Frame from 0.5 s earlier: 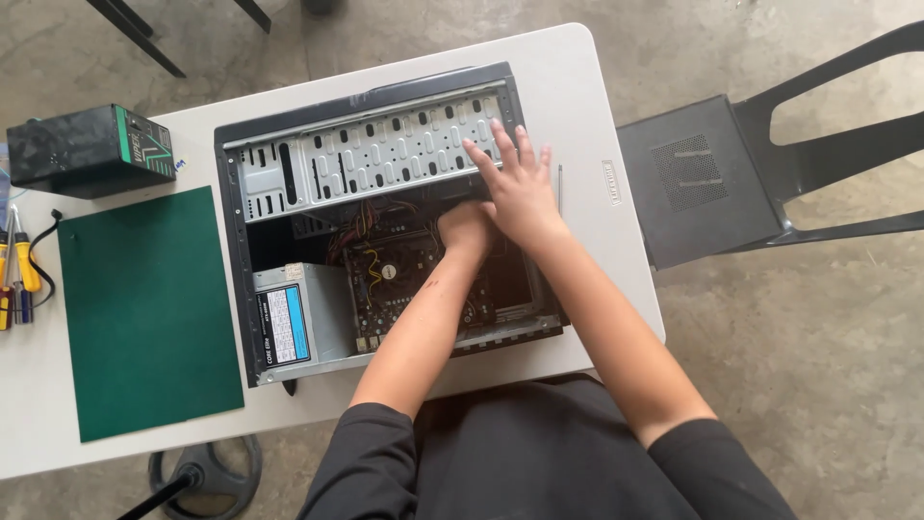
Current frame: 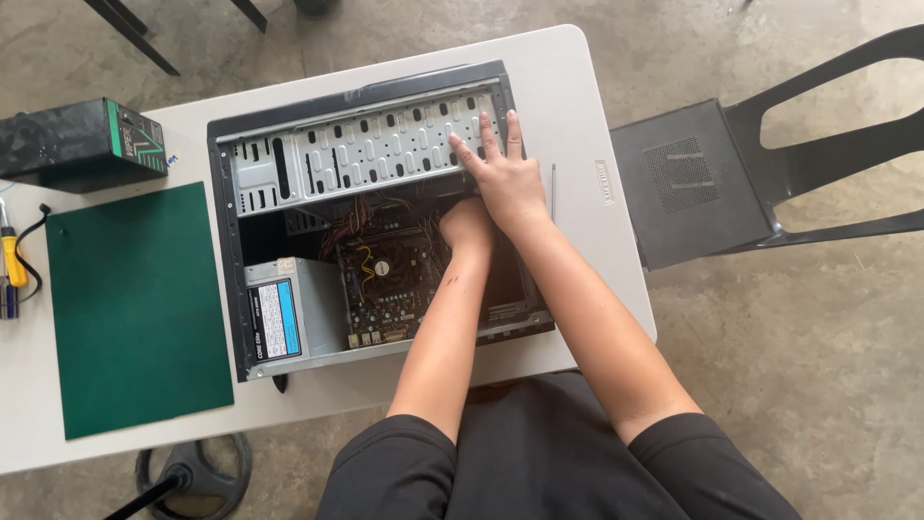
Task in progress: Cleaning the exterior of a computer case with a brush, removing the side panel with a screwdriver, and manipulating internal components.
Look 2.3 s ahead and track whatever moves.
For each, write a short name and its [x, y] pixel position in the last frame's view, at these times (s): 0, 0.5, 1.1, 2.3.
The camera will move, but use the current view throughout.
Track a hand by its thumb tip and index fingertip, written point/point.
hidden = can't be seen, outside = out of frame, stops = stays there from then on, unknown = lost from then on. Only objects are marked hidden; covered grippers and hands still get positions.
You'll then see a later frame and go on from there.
left hand: [485, 220]/[484, 223] [485, 221]/[483, 225] [494, 204]/[493, 213] [486, 210]/[492, 214]

